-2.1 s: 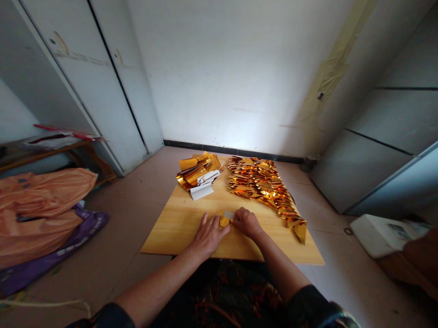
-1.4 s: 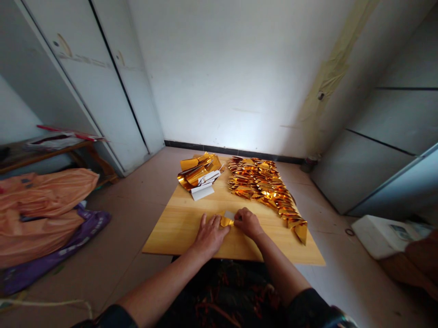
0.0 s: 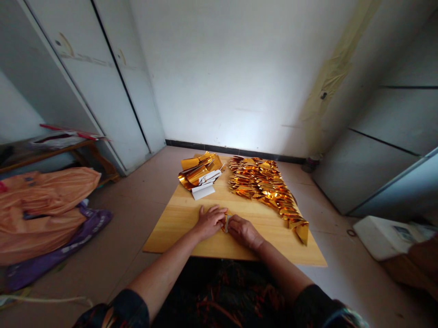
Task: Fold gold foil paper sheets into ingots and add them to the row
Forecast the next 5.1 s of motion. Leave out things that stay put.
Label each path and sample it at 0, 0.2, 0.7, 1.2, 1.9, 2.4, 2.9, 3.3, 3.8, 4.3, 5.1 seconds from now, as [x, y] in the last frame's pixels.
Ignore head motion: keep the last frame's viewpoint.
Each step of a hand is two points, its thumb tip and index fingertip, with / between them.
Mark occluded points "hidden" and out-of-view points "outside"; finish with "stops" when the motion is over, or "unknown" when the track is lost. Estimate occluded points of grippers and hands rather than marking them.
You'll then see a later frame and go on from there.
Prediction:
gold foil paper piece: [225, 223] [225, 223] [225, 223] [224, 222] [225, 221] [225, 220] [226, 220] [231, 221] [233, 219] stops
right hand: [228, 228]/[226, 233] [231, 229]/[225, 231] [229, 227]/[227, 229] [229, 224]/[228, 226] [233, 223]/[231, 222] [229, 221]/[231, 222] [235, 222]/[234, 223] [235, 228]/[232, 231] [238, 223]/[240, 229] [238, 224]/[239, 227] [238, 224]/[237, 224]

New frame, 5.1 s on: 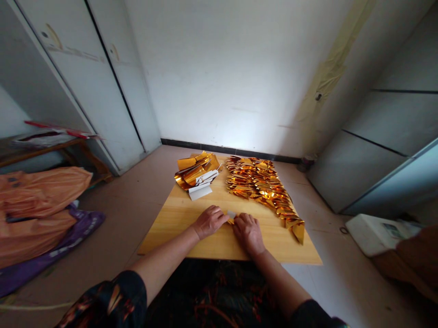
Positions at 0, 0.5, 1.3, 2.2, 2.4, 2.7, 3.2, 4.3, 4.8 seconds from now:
right hand: [235, 225]/[234, 225] [238, 222]/[235, 224] [240, 215]/[239, 218] [240, 216]/[239, 219] [240, 217]/[239, 219] [243, 218]/[239, 219] [242, 220]/[239, 222] [226, 215]/[232, 214] [224, 215]/[232, 211]

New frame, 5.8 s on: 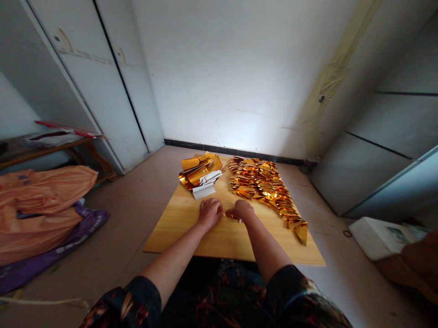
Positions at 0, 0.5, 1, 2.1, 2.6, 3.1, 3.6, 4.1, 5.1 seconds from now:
gold foil paper piece: [230, 214] [231, 215] [233, 216] [234, 214] [233, 215] [231, 213] [233, 212] [233, 209] [274, 183]
left hand: [220, 212]/[221, 211] [221, 214]/[231, 214] [226, 218]/[230, 214] [228, 211]/[230, 214] [226, 210]/[231, 211] [222, 212]/[231, 207] [225, 212]/[230, 205] [223, 209]/[226, 202] [228, 220]/[231, 211]
right hand: [228, 216]/[233, 216] [236, 214]/[236, 216] [242, 215]/[240, 215] [242, 215]/[238, 215] [243, 214]/[238, 214] [239, 212]/[238, 214] [241, 212]/[239, 213] [242, 214]/[241, 212] [275, 184]/[275, 184]

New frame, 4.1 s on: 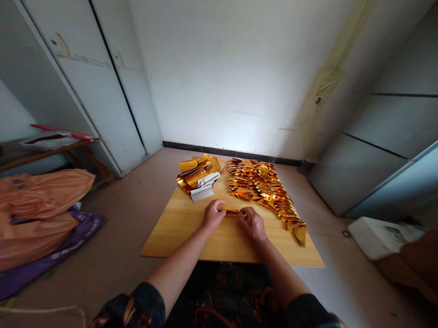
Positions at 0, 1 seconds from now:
gold foil paper piece: [232, 210] [273, 184]
left hand: [222, 211]/[225, 203] [226, 222]/[230, 213]
right hand: [241, 216]/[240, 214] [274, 185]/[274, 185]

